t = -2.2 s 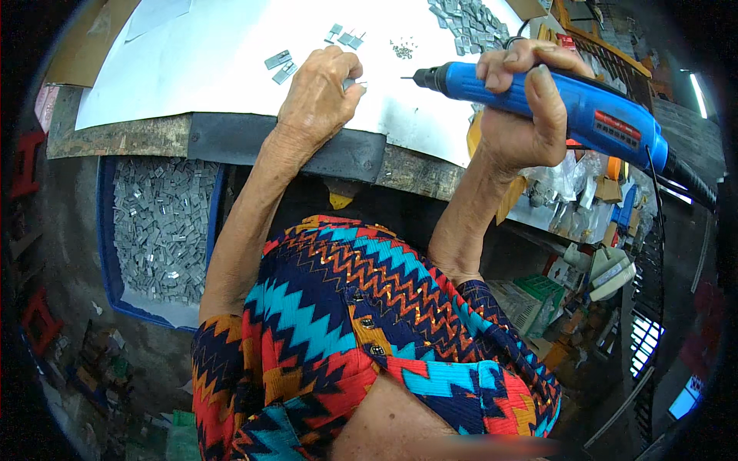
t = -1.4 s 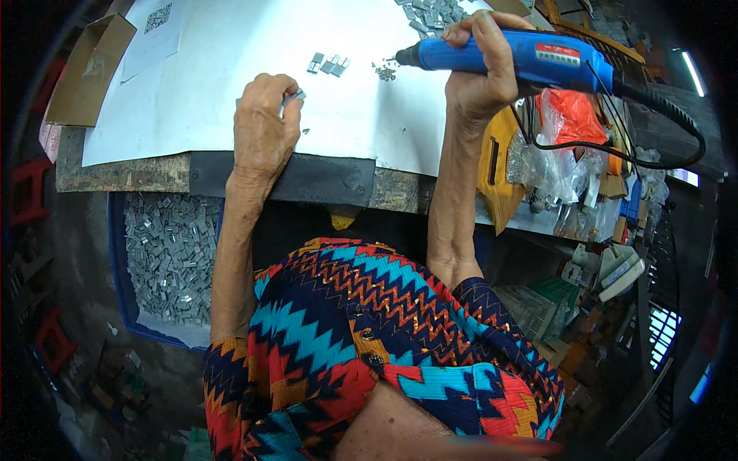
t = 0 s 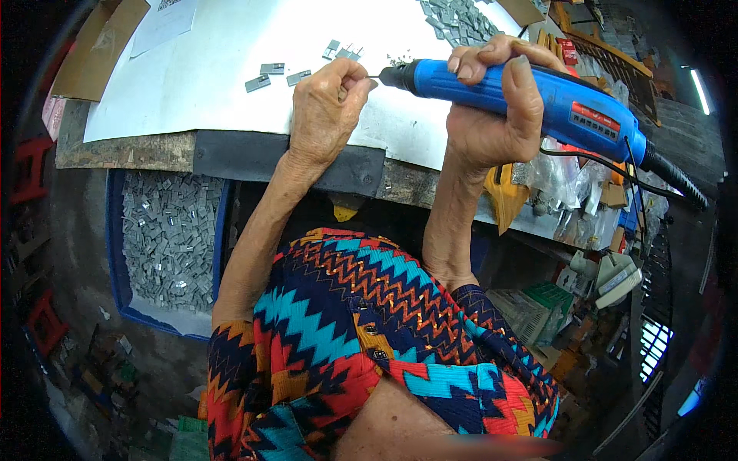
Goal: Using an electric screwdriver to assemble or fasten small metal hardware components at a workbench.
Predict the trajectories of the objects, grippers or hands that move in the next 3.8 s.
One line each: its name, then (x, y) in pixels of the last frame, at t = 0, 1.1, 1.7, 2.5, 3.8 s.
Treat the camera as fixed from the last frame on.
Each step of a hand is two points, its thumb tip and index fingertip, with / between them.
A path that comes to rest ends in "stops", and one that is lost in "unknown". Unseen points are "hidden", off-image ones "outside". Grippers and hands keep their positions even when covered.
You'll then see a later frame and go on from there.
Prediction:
blue electric screwdriver: (530, 97) (532, 101) (540, 109) (535, 112) (515, 84)
small gray hardware piece: (344, 53) (344, 53) (344, 53) hidden (358, 93)
left hand: (371, 85)/(364, 80) (370, 91)/(369, 83) (354, 81)/(355, 61) (355, 82)/(360, 56) (347, 94)/(347, 84)
right hand: (514, 77)/(527, 42) (519, 83)/(526, 49) (529, 90)/(539, 58) (521, 94)/(530, 64) (485, 57)/(493, 34)

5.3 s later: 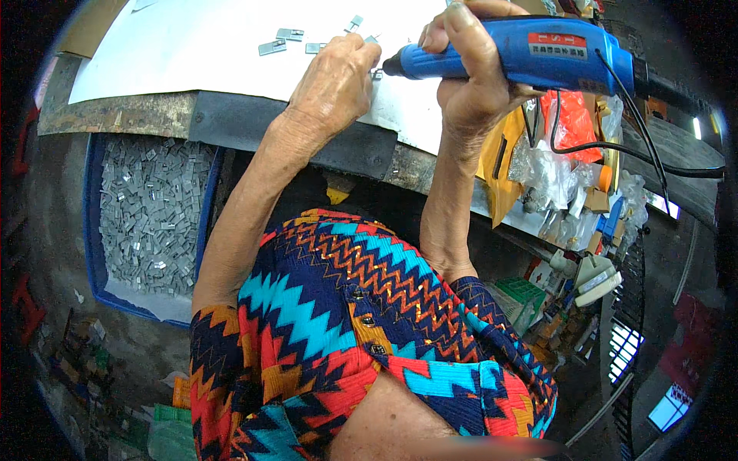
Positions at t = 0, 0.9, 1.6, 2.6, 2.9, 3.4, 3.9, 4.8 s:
blue electric screwdriver: (521, 54) (511, 41) (518, 80) (552, 75) (538, 59) (546, 72) (558, 98) (563, 108)
small gray hardware piece: (376, 75) (375, 75) (373, 80) (368, 77) (360, 72) hidden hidden hidden
left hand: (362, 68)/(370, 57) (366, 71)/(367, 60) (368, 75)/(366, 69) (362, 79)/(367, 70) (349, 76)/(356, 63) (353, 67)/(365, 49) (402, 62)/(402, 45) (406, 66)/(401, 57)
right hand: (461, 16)/(479, 6) (420, 10)/outside (443, 57)/(457, 21) (535, 42)/(548, 36) (515, 27)/(529, 18) (532, 46)/(548, 33) (555, 78)/(573, 60) (567, 94)/(580, 75)

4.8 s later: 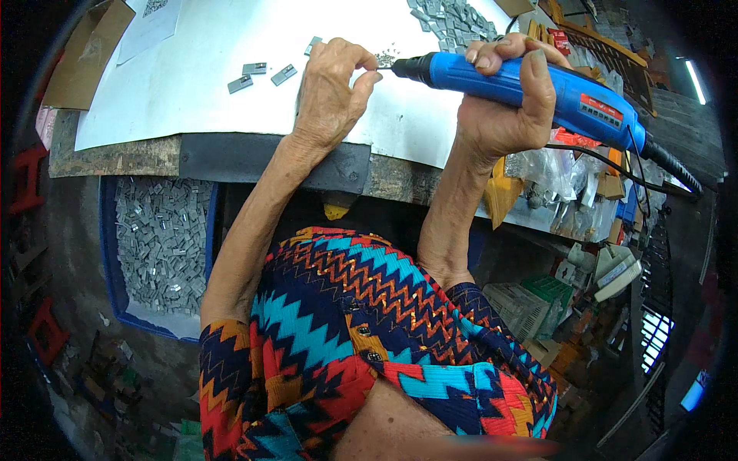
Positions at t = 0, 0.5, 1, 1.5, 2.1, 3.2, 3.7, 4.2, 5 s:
blue electric screwdriver: (533, 89) (532, 89) (536, 98) (535, 99) (525, 94) (497, 54) (468, 31) (450, 26) (435, 26)
small gray hardware piece: hidden hidden hidden (320, 94) (278, 59) stops
small gray hardware piece: (334, 58) (334, 58) (334, 58) (334, 58) (334, 58) (337, 84) stops
left hand: (374, 77)/(368, 69) (373, 81)/(370, 73) (368, 86)/(368, 75) (314, 98)/(320, 86) (274, 76)/(274, 72) (329, 85)/(326, 77) (334, 86)/(333, 77) stops
right hand: (533, 71)/(546, 46) (530, 67)/(538, 44) (535, 78)/(547, 53) (536, 82)/(543, 54) (514, 75)/(525, 49) (463, 36)/(464, 6) outside (394, 3)/outside (372, 3)/outside

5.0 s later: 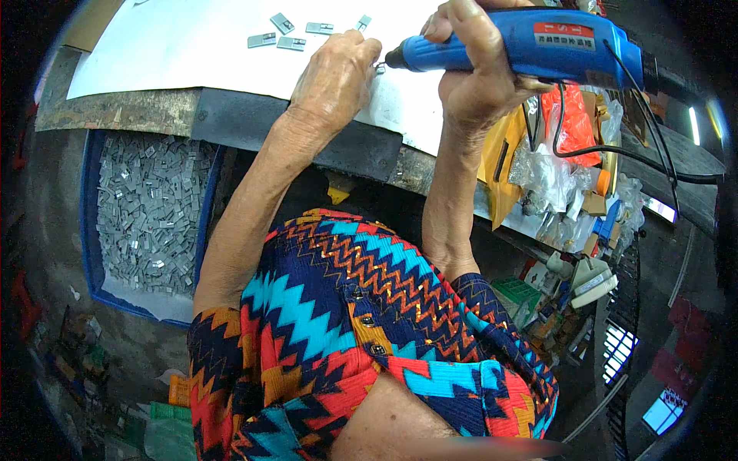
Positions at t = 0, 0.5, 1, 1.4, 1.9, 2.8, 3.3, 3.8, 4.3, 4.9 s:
blue electric screwdriver: (519, 47) (521, 43) (522, 40) (513, 34) (503, 32) (532, 87) (560, 118) (554, 94) (555, 103) (563, 113)
small gray hardware piece: (379, 69) (386, 70) (382, 69) (381, 68) (379, 68) (379, 72) (374, 68) (359, 64) (377, 67) hidden
left hand: (370, 69)/(371, 59) (372, 68)/(371, 60) (369, 68)/(368, 61) (369, 63)/(370, 58) (370, 62)/(371, 58) (369, 71)/(369, 62) (367, 68)/(364, 59) (347, 70)/(347, 58) (362, 72)/(388, 50) (380, 83)/(381, 69)

